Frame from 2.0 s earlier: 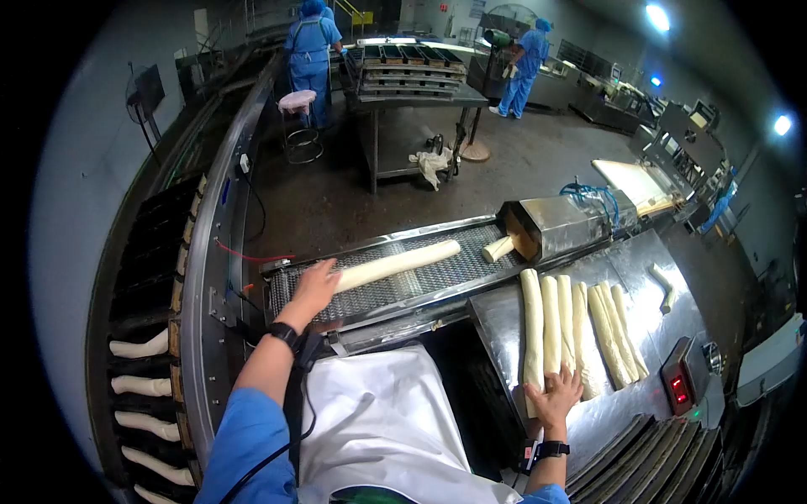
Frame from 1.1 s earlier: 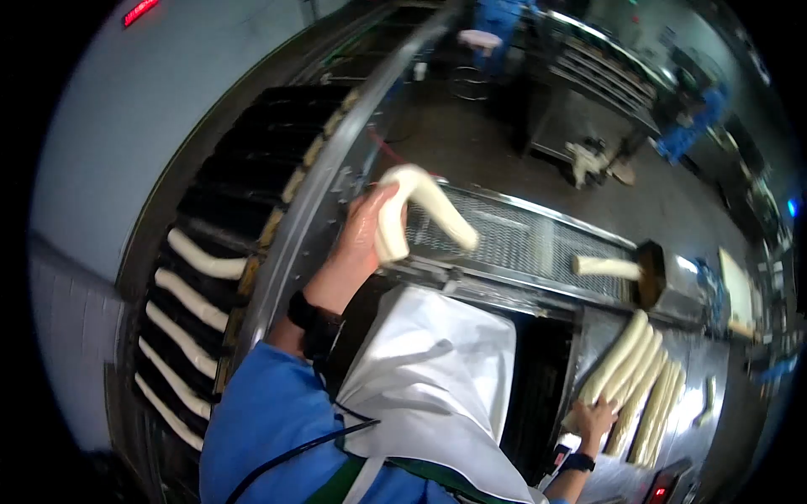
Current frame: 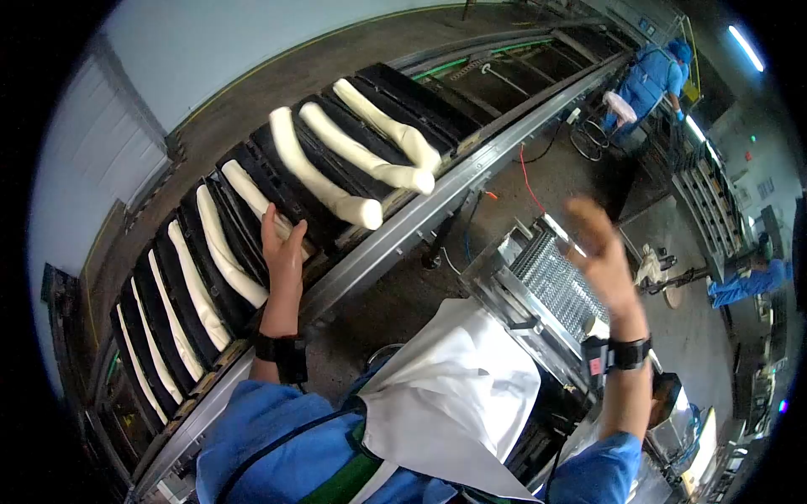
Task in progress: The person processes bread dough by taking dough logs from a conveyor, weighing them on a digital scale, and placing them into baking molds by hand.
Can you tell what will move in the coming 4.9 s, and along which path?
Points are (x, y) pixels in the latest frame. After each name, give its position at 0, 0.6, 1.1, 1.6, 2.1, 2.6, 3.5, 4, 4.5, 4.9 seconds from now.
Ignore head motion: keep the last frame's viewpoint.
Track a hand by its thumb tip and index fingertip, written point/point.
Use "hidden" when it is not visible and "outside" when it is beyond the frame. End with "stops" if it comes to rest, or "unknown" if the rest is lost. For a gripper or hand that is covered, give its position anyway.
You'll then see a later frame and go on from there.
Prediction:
bunch of three dough logs: (359, 151) (335, 160) (338, 139) (311, 154) (291, 171) hidden hidden hidden hidden hidden
long pale dough log: hidden (615, 294) (461, 85) (391, 110) (353, 130) (378, 133) hidden hidden hidden hidden
long pale dough log: hidden (657, 350) (657, 350) (657, 350) (666, 260) (693, 246) (723, 314) stops
long pale dough log: hidden hidden hidden hidden hidden (728, 240) (728, 240) (728, 240) (720, 228) (694, 311)
left hand: (301, 221)/(275, 206) (301, 167)/(280, 152) (380, 140)/(363, 133) (351, 151)/(321, 156) (373, 142)/(358, 128) (406, 127)/(403, 96) (534, 127)/(539, 119) stops
right hand: (563, 250)/(570, 206) (596, 279)/(607, 268) (632, 130)/(608, 91) (622, 223)/(626, 205) (628, 267)/(636, 247) (653, 249)/(657, 248) (658, 330)/(669, 341) (663, 272)/(679, 270) (649, 244)/(653, 235) (647, 392)/(649, 394)

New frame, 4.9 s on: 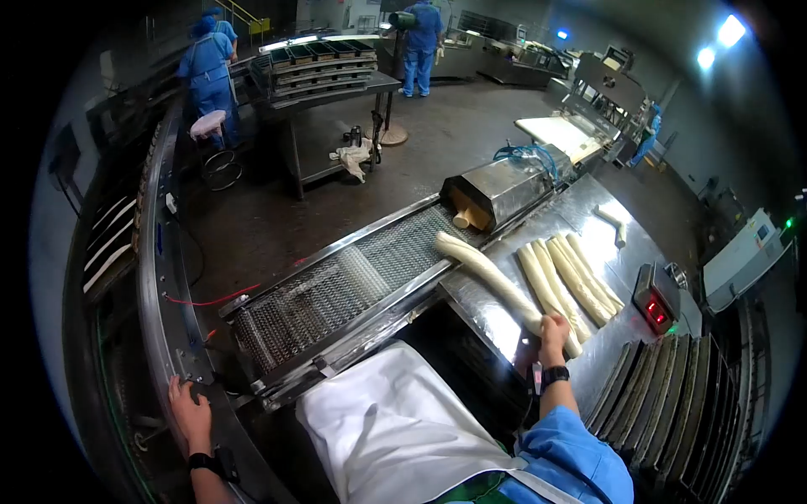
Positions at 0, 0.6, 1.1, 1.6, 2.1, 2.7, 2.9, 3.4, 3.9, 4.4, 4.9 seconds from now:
long pale dough log: (545, 295) (545, 295) (545, 295) (545, 295) (545, 295) (545, 295) (545, 295) (545, 295) (545, 295) (545, 295) (554, 281)
long pale dough log: (492, 277) (532, 289) (532, 289) (532, 289) (532, 289) (532, 289) (532, 289) (532, 289) (532, 289) (532, 289) (539, 281)
long pale dough log: (463, 219) (463, 219) (463, 219) (463, 219) (463, 219) (385, 248) (469, 278) (524, 294) (517, 291) stops
long pale dough log: hidden hidden hidden hidden hidden (446, 228) (446, 228) (446, 228) (446, 228) (446, 228) (435, 248)
right hand: (543, 320)/(545, 316) (492, 303)/(493, 283) (474, 285)/(489, 265) unknown

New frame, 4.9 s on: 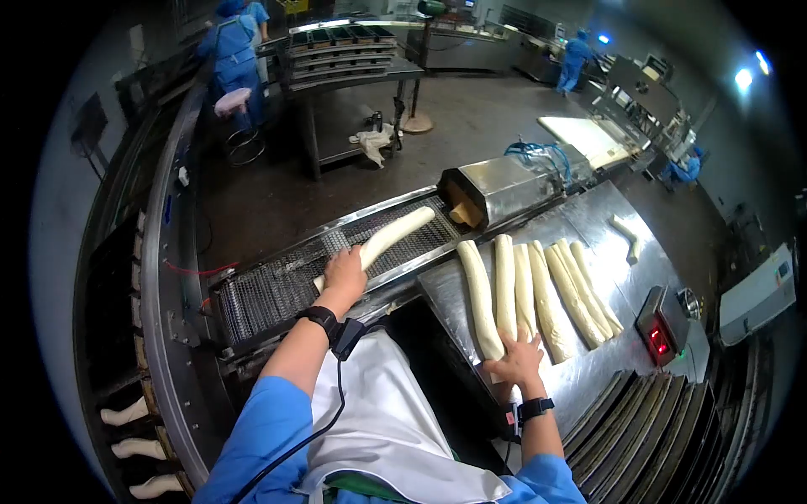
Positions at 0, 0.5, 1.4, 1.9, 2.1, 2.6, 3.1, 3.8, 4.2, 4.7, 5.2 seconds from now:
long pale dough log: (523, 296) (505, 292) (115, 289) (124, 330) (124, 330) (124, 330) (124, 330) hidden hidden hidden hidden
long pale dough log: (506, 294) (488, 291) (98, 335) (117, 361) (117, 361) (114, 344) (114, 336) hidden hidden hidden hidden
long pale dough log: (480, 300) (473, 299) (97, 363) (117, 395) (126, 404) (122, 387) (122, 387) hidden hidden hidden hidden
long pale dough log: (377, 246) (141, 337) (126, 429) (142, 439) (142, 439) (142, 439) (142, 439) hidden hidden hidden hidden
long pale dough log: (459, 214) (459, 214) (459, 214) (459, 214) (357, 208) (162, 195) (114, 288) hidden hidden hidden hidden
long pale dough log: hidden hidden hidden hidden hidden hidden (346, 150) (346, 150) (338, 149) (366, 174) (398, 178)
left hand: (365, 271)/(356, 252) (180, 315)/(193, 310) (140, 410)/(132, 418) (135, 383)/(124, 386) (133, 386)/(126, 400) (124, 347)/(115, 357) (138, 281)/(129, 281) (183, 238)/(182, 227) stops
right hand: (486, 365)/(501, 332) (484, 351)/(498, 324) (77, 273)/(82, 257) (335, 244)/(327, 224) (340, 230)/(333, 218) (167, 153)/(177, 143) (221, 197)/(215, 190) (317, 183)/(315, 168) (315, 177)/(315, 172) (401, 208)/(405, 206) (384, 211)/(383, 198)

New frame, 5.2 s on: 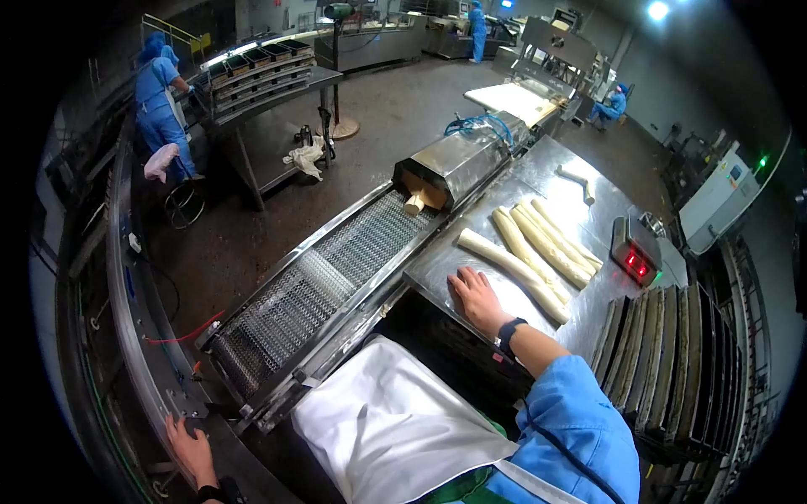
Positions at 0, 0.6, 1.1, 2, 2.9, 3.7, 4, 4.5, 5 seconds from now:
long pale dough log: (514, 271) (514, 271) (514, 271) (514, 271) (514, 271) (514, 271) (514, 271) (514, 271) (474, 282)
long pale dough log: (415, 203) (415, 203) (415, 203) (363, 236) (499, 272) (497, 262) (497, 262) (497, 262) (475, 279)
left hand: (193, 435)/(180, 423) (192, 435)/(180, 421) (192, 435)/(181, 422) (191, 433)/(179, 421) (194, 439)/(181, 426) (219, 470)/(205, 456) (213, 460)/(199, 447) stops
right hand: (464, 293)/(454, 276) (420, 268)/(435, 243) unknown

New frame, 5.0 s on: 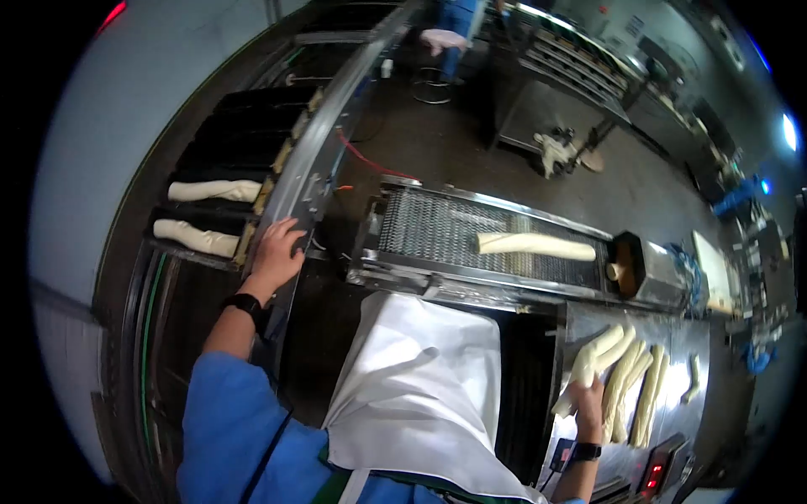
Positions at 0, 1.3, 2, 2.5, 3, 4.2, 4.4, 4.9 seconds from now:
long pale dough log: (608, 359) (243, 154) (243, 154) (243, 154) hidden hidden hidden hidden
long pale dough log: (586, 360) (222, 188) (216, 191) (184, 240) hidden hidden hidden hidden
long pale dough log: (536, 244) (416, 128) (265, 127) (265, 127) hidden hidden hidden hidden
long pale dough log: (614, 271) (614, 271) (566, 224) (542, 215) (582, 357) (550, 321) (534, 290) (329, 97)
bunch of four dough logs: (636, 392) (636, 392) (636, 392) (636, 392) (637, 324) (595, 323) (575, 301) (403, 115)
left hand: (296, 250)/(300, 234) (315, 198)/(317, 189) (247, 188)/(240, 175) (195, 234)/(192, 233) (338, 135)/(343, 117) (579, 293)/(579, 298) (565, 272)/(564, 277) (344, 84)/(352, 81)
right hand: (572, 384)/(579, 369) (405, 116)/(412, 110) (490, 183)/(490, 156) (518, 187)/(523, 177) (606, 360)/(618, 364) (605, 346)/(594, 346) (577, 321)/(568, 319) (426, 95)/(424, 83)

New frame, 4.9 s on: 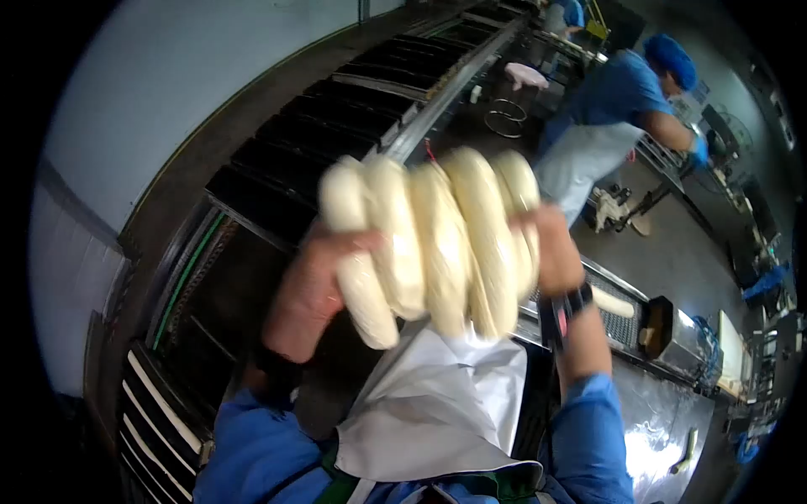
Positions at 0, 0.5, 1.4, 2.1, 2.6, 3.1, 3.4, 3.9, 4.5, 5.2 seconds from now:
long pale dough log: (353, 246) (244, 227) (210, 199) (210, 199) (210, 199) (210, 199) (210, 199) (210, 199) hidden hidden
bunch of four dough logs: (456, 239) (300, 159) (285, 169) (282, 140) (274, 144) (300, 114) stops
long pale dough log: (610, 302) (610, 302) (524, 256) (499, 74) (374, 72) (374, 72) (355, 90) (368, 74) stops
long pale dough log: hidden (616, 284) (616, 284) (616, 284) (616, 284) (575, 228) (499, 111) (342, 92) (319, 117) (352, 102)
long pale dough log: hidden hidden hidden hidden hidden (627, 229) (627, 229) (627, 229) (611, 206) (566, 140)
left hand: (376, 235)/(390, 208) (254, 217)/(237, 224) (281, 175)/(262, 159) (320, 159)/(292, 153) (318, 132)/(303, 136) (340, 109)/(315, 106) (349, 113)/(321, 123) (336, 100)/(313, 107) (331, 152)/(315, 141) (378, 109)/(353, 112)
right hand: (497, 243)/(496, 220) (474, 222)/(480, 195) (478, 243)/(488, 229) (513, 61)/(512, 61) (520, 158)/(522, 136) (550, 193)/(553, 181) (546, 72)/(539, 68) (543, 137)/(539, 120) (582, 196)/(585, 185) (565, 125)/(567, 124)

